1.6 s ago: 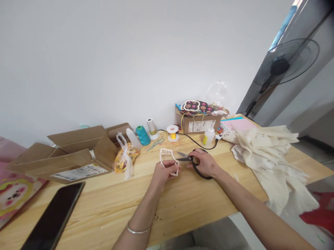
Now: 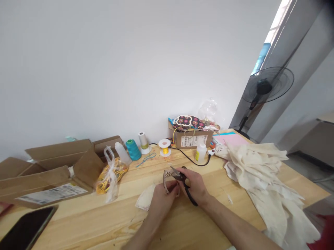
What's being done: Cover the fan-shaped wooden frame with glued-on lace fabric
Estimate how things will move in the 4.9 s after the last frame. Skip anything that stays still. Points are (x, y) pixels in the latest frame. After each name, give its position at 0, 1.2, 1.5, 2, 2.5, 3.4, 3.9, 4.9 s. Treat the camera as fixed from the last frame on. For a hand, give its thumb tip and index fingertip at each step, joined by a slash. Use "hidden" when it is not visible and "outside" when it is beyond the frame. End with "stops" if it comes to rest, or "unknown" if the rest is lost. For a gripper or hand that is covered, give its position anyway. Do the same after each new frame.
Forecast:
fan-shaped wooden frame: (169, 180) (155, 179) (156, 180) (156, 181) (157, 180) (157, 181) (164, 189) (177, 181)
large black scissors: (183, 181) (183, 179) (183, 181) (183, 182) (186, 178) (185, 176) (187, 171) (193, 169)
left hand: (179, 186)/(184, 181) (168, 178)/(165, 175) (169, 181)/(166, 177) (168, 184)/(166, 181) (168, 183)/(166, 178) (163, 174)/(165, 176) (172, 185)/(170, 177) (171, 183)/(176, 171)
right hand: (182, 182)/(173, 171) (180, 182)/(182, 179) (180, 183)/(182, 181) (183, 183)/(184, 183) (182, 179)/(185, 179) (184, 178)/(184, 176) (183, 177)/(181, 166) (184, 170)/(186, 163)

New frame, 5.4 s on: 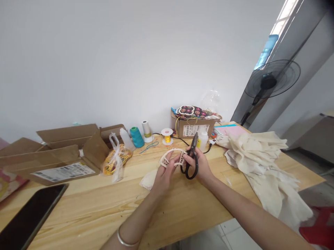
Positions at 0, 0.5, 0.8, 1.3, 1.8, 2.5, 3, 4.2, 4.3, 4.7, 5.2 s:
fan-shaped wooden frame: (173, 156) (161, 153) (162, 154) (162, 154) (161, 154) (160, 155) (160, 154) (159, 155) (159, 155) (158, 154) (162, 155)
large black scissors: (192, 156) (191, 155) (188, 159) (188, 159) (187, 159) (188, 161) (186, 160) (186, 162) (186, 162) (190, 160) (193, 157)
left hand: (175, 161)/(173, 149) (161, 155)/(160, 146) (163, 157)/(161, 148) (162, 158)/(161, 148) (162, 158)/(161, 148) (160, 157)/(159, 148) (161, 157)/(160, 148) (160, 158)/(158, 149) (159, 157)/(158, 149) (158, 157)/(157, 148) (163, 157)/(163, 150)
right hand: (184, 156)/(187, 150) (185, 160)/(186, 151) (183, 162)/(184, 155) (181, 163)/(184, 156) (182, 162)/(184, 155) (183, 163)/(184, 158) (181, 164)/(185, 163) (182, 165)/(186, 164) (181, 166)/(186, 166) (185, 161)/(189, 163) (185, 159)/(186, 153)

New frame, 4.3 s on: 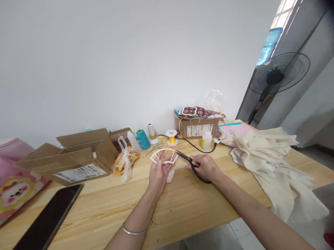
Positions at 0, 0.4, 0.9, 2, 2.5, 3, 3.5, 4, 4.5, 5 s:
fan-shaped wooden frame: (164, 156) (164, 154) (167, 155) (181, 173) (165, 157) (163, 156) stops
large black scissors: (191, 162) (195, 160) (197, 156) (195, 160) (191, 163) (189, 166) (189, 167) (189, 168) (189, 168) (188, 165)
left hand: (165, 158)/(163, 149) (164, 157)/(163, 149) (168, 157)/(168, 150) (184, 180)/(186, 172) (171, 160)/(168, 154) (171, 160)/(167, 155) stops
right hand: (187, 165)/(191, 165) (190, 161)/(194, 162) (190, 158)/(191, 153) (187, 163)/(188, 153) (185, 168)/(184, 157) (186, 170)/(187, 165) (185, 170)/(187, 166) (185, 172)/(189, 172) (185, 171)/(189, 171) (185, 173)/(185, 163)

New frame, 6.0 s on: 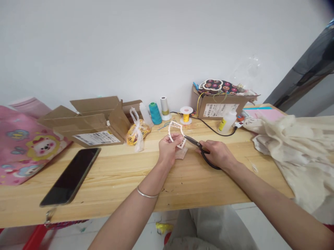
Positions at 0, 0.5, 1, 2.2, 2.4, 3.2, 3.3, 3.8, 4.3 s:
fan-shaped wooden frame: (176, 133) (175, 134) (175, 133) (172, 128) stops
large black scissors: (201, 147) (202, 146) (201, 146) (198, 139) (195, 140) (194, 141) (194, 140) (208, 135) (202, 137)
left hand: (184, 137)/(178, 135) (184, 136)/(178, 134) (183, 136)/(177, 134) (179, 131)/(173, 132) stops
right hand: (198, 149)/(200, 149) (198, 149)/(201, 148) (197, 148)/(201, 149) (192, 142)/(193, 140) (191, 144)/(194, 141) (191, 143)/(194, 142) (191, 143)/(194, 142) (197, 136)/(199, 140) (196, 142)/(200, 140)

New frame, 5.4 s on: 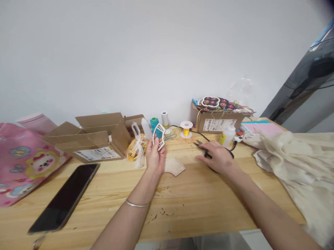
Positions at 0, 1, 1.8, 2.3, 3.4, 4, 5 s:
fan-shaped wooden frame: (159, 137) (182, 149) (178, 139) (167, 135) stops
large black scissors: (208, 150) (220, 150) stops
fan-shaped cream fabric piece: (173, 166) (173, 166) (173, 166) (182, 165) (196, 146) (191, 151) (183, 167)
left hand: (161, 138)/(157, 135) (179, 147)/(180, 143) (168, 141)/(173, 140) (158, 140)/(162, 137) stops
right hand: (198, 156)/(199, 147) (190, 147)/(190, 148) (188, 150)/(187, 145) (186, 169)/(182, 154) (199, 152)/(189, 140) (194, 144)/(193, 147) (191, 148)/(193, 156)

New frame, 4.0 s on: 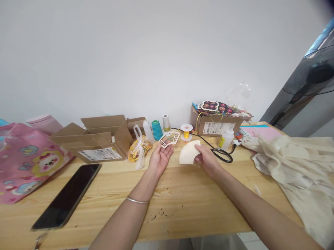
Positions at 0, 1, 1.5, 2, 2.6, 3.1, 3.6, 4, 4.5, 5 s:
fan-shaped wooden frame: (169, 138) (169, 138) (184, 160) (187, 150) (186, 148) (187, 150) (171, 144) (183, 172) (171, 157) (163, 142)
fan-shaped cream fabric piece: (189, 153) (183, 167) stops
glue bottle with yellow label: (226, 140) (226, 140) (226, 140) (226, 140) (226, 140) (226, 140) (226, 140) (227, 137) (217, 136) (200, 147)
left hand: (160, 142)/(165, 141) (161, 142)/(164, 140) (188, 154)/(190, 161) (179, 147)/(181, 143) (175, 146)/(177, 144) (187, 159)/(186, 141) (175, 146)/(173, 138) (178, 175)/(192, 166) (167, 162)/(178, 149) (168, 145)/(165, 137)
right hand: (193, 146)/(193, 149) (191, 150)/(192, 158) (182, 169)/(179, 144) (187, 157)/(188, 138) (193, 147)/(190, 140) (191, 148)/(189, 142) (241, 130)/(242, 129) (219, 140)/(228, 129) (215, 134)/(219, 127) (200, 142)/(194, 139)

